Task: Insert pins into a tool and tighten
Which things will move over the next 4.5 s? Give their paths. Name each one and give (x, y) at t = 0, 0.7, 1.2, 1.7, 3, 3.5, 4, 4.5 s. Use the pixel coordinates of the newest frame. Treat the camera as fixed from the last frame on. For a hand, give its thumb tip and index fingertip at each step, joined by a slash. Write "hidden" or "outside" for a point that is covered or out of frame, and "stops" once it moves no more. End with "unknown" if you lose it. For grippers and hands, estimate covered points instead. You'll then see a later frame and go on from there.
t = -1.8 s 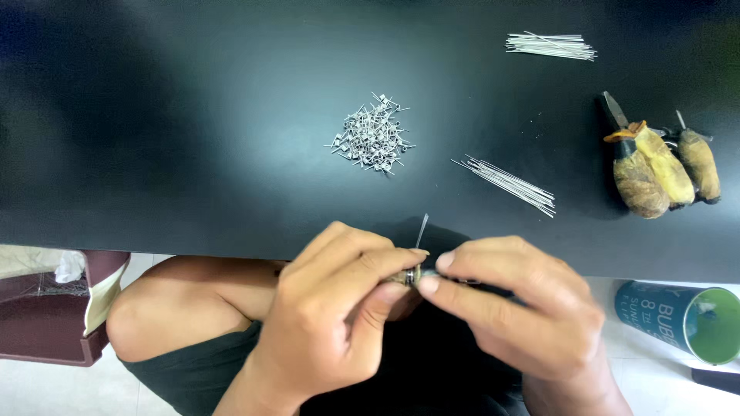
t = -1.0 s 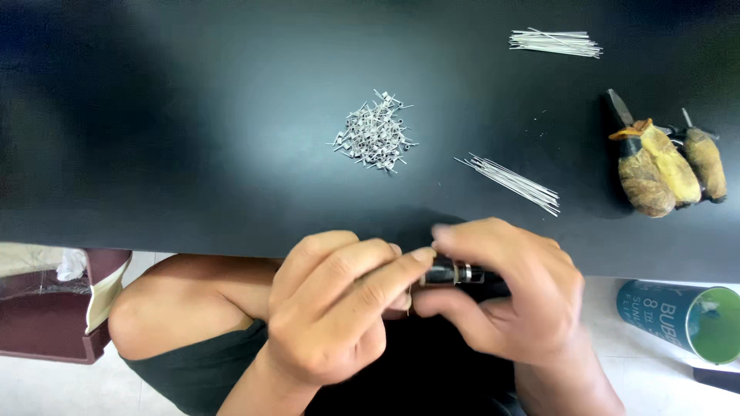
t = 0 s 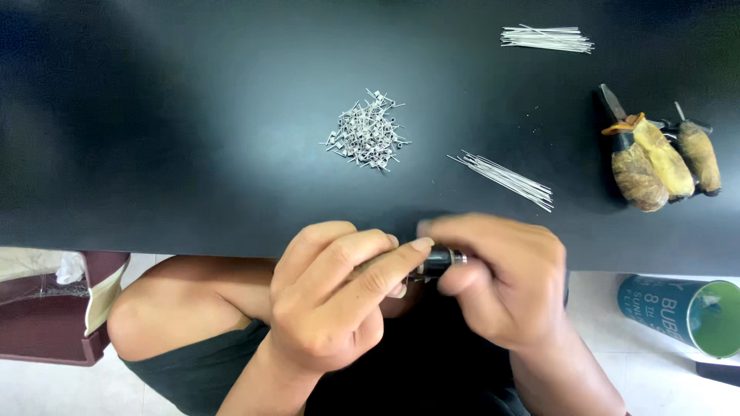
tan-handled tool with metal rod: (385, 263) (384, 252) (375, 232) (346, 184) (383, 303) (388, 304) (377, 264) (396, 276)
black cylindrical winding tool: (439, 261) (432, 249) (455, 219) hidden hidden hidden (461, 258) (442, 274)
thin metal pin: (413, 277) (403, 254) (401, 222) hidden hidden hidden hidden hidden
thin metal pin: hidden hidden hidden hidden (412, 317) (411, 326) (403, 217) (415, 234)
left hand: (380, 253)/(421, 242) (383, 257)/(386, 237) (384, 233)/(370, 209) (358, 188)/(350, 184) (384, 308)/(428, 258) (396, 311)/(433, 266) (368, 250)/(400, 240) (390, 271)/(414, 257)
right hand: (451, 278)/(423, 241) (420, 261)/(428, 235) (452, 223)/(427, 202) (499, 168)/(502, 177) (419, 299)/(418, 313) (432, 309)/(420, 315) (443, 274)/(451, 243) (434, 270)/(424, 282)

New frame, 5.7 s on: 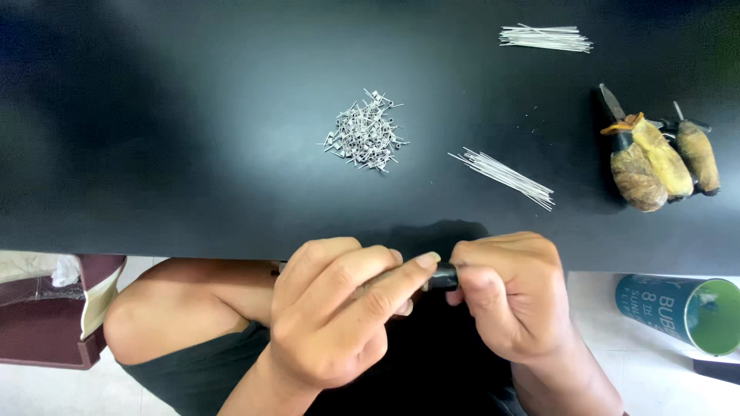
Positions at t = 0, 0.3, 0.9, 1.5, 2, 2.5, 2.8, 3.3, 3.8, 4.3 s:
tan-handled tool with metal rod: (387, 277) (390, 270) (398, 273) (390, 264) (352, 185) (337, 188) (331, 231) (374, 299) (375, 305) (368, 262)
black cylindrical winding tool: (444, 276) (433, 265) (442, 268) (440, 264) (553, 188) (550, 194) (548, 198) (519, 212) (490, 225) (459, 239)
thin metal pin: (414, 286) (414, 299) (415, 259) (418, 264) (363, 171) hidden hidden hidden hidden hidden
thin metal pin: hidden hidden hidden hidden hidden hidden hidden (405, 326) (401, 327) (403, 214)
left hand: (400, 261)/(429, 257) (384, 264)/(388, 265) (389, 258)/(401, 269) (403, 249)/(377, 312) (368, 192)/(353, 182) (337, 185)/(331, 179) (339, 230)/(353, 197) (376, 300)/(419, 250) (374, 315)/(416, 261) (359, 249)/(395, 239)
right hand: (472, 270)/(462, 308) (443, 275)/(445, 249) (465, 275)/(454, 270) (462, 253)/(459, 302) (501, 181)/(518, 148) (503, 163)/(501, 173) (516, 173)/(498, 175) (414, 303)/(415, 315) (416, 297)/(408, 315) (449, 254)/(456, 226)

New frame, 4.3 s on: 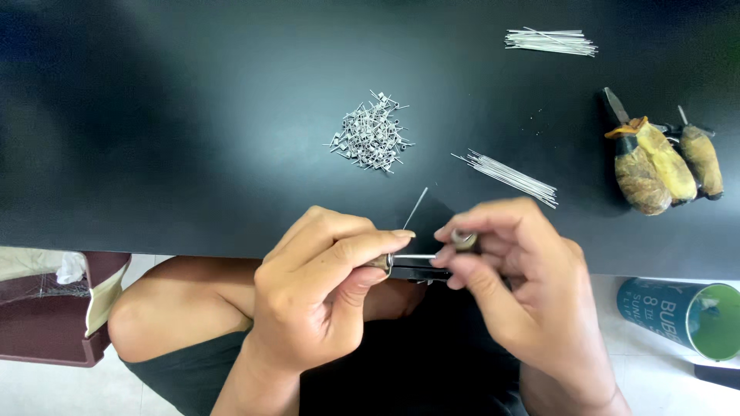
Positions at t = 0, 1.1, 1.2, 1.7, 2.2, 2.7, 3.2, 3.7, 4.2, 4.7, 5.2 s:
tan-handled tool with metal rod: (376, 263) (405, 280) (408, 281) (392, 277) (390, 275) (392, 273) (390, 274) (398, 262) (371, 221) (342, 176) (357, 250)
black cylindrical winding tool: (465, 242) (440, 274) (443, 274) (451, 272) (450, 269) (447, 271) (448, 272) (445, 263) (541, 195) (545, 206) (550, 218)
thin metal pin: (410, 216) (426, 321) (427, 327) (416, 313) hidden hidden hidden (422, 261) (392, 210) (373, 179) (373, 179)
left hand: (367, 250)/(402, 240) (402, 281)/(420, 255) (408, 278)/(420, 255) (407, 270)/(433, 259) (406, 262)/(431, 254) (397, 270)/(430, 251) (399, 257)/(431, 251) (409, 257)/(381, 303) (382, 224)/(376, 210) (354, 181)/(348, 175) (357, 255)/(380, 215)
right hand: (454, 256)/(461, 229) (444, 290)/(455, 270) (454, 292)/(460, 273) (466, 287)/(435, 260) (479, 275)/(442, 279) (472, 254)/(468, 302) (474, 247)/(479, 299) (470, 267)/(455, 287) (510, 197)/(506, 173) (500, 165)/(500, 175) (507, 188)/(499, 202)

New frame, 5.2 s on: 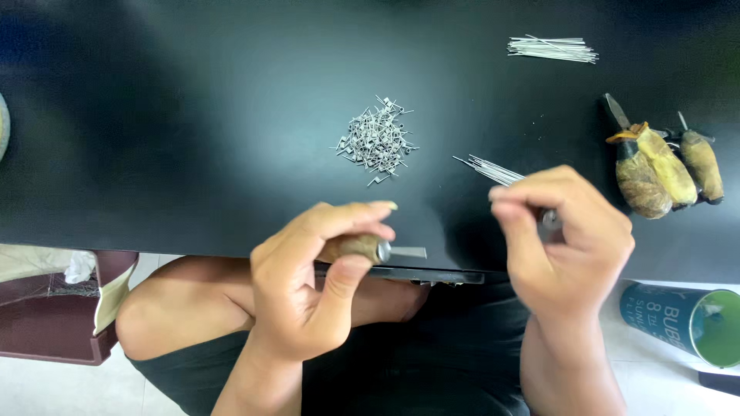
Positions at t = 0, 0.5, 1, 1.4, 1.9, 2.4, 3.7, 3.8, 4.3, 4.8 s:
tan-handled tool with metal rod: (361, 247) (384, 295) (386, 299) (388, 302) (396, 300) (387, 263) (398, 283) (396, 280) stops
black cylindrical winding tool: (549, 218) hidden hidden hidden hidden (452, 264) (457, 278) (454, 274) (451, 279) (447, 274)
thin metal pin: hidden (421, 311) (424, 314) (415, 324) (420, 318) (409, 213) (417, 306) (418, 313) hidden hidden
left hand: (360, 252)/(382, 215) (388, 300)/(426, 248) (392, 307)/(432, 250) (395, 311)/(435, 256) (403, 315)/(435, 269) (378, 250)/(406, 238) (419, 269)/(439, 262) (404, 276)/(436, 261) (414, 282)/(435, 262) (403, 255)/(430, 256)
right hand: (507, 189)/(500, 203) (422, 296)/(430, 302) (423, 310)/(432, 304) (431, 309)/(422, 316) (428, 299)/(436, 302) (438, 265)/(434, 249) (476, 279)/(479, 297) (475, 284)/(449, 278) (479, 273)/(467, 308) (471, 257)/(479, 302)

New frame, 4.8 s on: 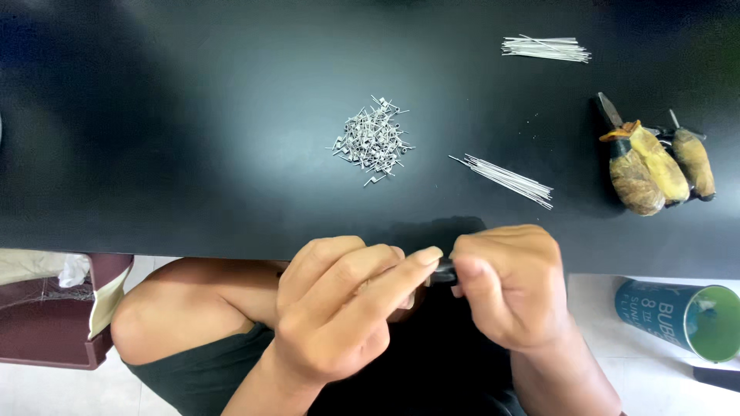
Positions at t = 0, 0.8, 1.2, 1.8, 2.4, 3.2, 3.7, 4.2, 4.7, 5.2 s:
tan-handled tool with metal rod: (390, 275) (398, 256) (382, 244) (345, 184) (368, 265) (388, 311) (382, 281) (379, 267) (403, 283) (398, 285)
black cylindrical winding tool: (444, 272) (438, 254) (447, 234) (484, 235) (520, 235) (498, 236) (484, 237) (444, 262) (434, 279) (454, 280)
thin metal pin: hidden (413, 263) (412, 234) hidden hidden hidden hidden hidden hidden hidden
thin metal pin: hidden hidden hidden hidden hidden (412, 332) (417, 219) (399, 222) (422, 331) (424, 318)
left hand: (400, 252)/(427, 253) (392, 257)/(402, 247) (396, 251)/(375, 225) (357, 190)/(346, 186) (366, 260)/(397, 224) (399, 318)/(435, 265) (374, 266)/(410, 251) (375, 265)/(398, 242) (400, 286)/(416, 253) (411, 276)/(439, 264)
right hand: (468, 254)/(476, 299) (437, 260)/(433, 239) (441, 237)/(421, 206) (489, 175)/(492, 186) (480, 212)/(475, 234) (429, 314)/(419, 320) (469, 261)/(455, 221) (448, 259)/(440, 268) (443, 302)/(450, 277) (483, 288)/(457, 292)

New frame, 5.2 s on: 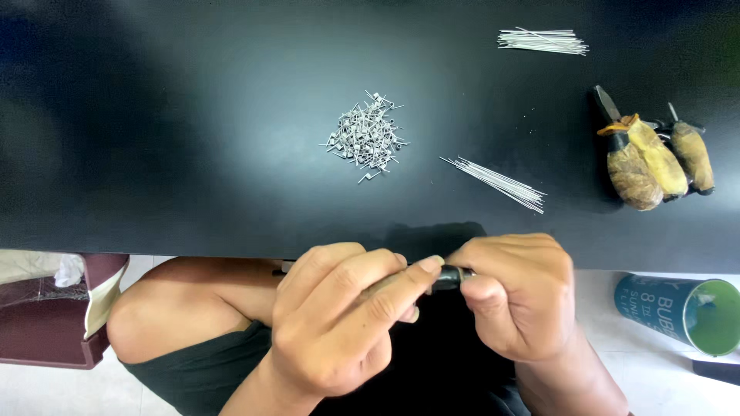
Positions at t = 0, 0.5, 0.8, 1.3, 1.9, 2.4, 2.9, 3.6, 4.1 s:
tan-handled tool with metal rod: (391, 283) (390, 283) (395, 272) (400, 267) (396, 253) (355, 189) (351, 219) (384, 293) (390, 294)
black cylindrical winding tool: (449, 277) (448, 278) (437, 268) (437, 266) (443, 253) (526, 194) hidden hidden hidden
thin metal pin: (418, 316) (419, 302) (420, 294) (418, 280) (423, 252) hidden hidden hidden hidden
left hand: (404, 274)/(432, 262) (402, 265)/(434, 265) (395, 269)/(389, 272) (391, 258)/(398, 262) (404, 254)/(395, 280) (372, 191)/(357, 187) (348, 217)/(366, 190) (388, 299)/(428, 249) (393, 305)/(427, 264)
right hand: (477, 286)/(452, 289) (473, 250)/(478, 312) (442, 281)/(441, 250) (440, 277)/(445, 252) (456, 248)/(448, 273) (500, 193)/(502, 177) (492, 168)/(493, 178) (424, 291)/(420, 306) (441, 284)/(435, 295)

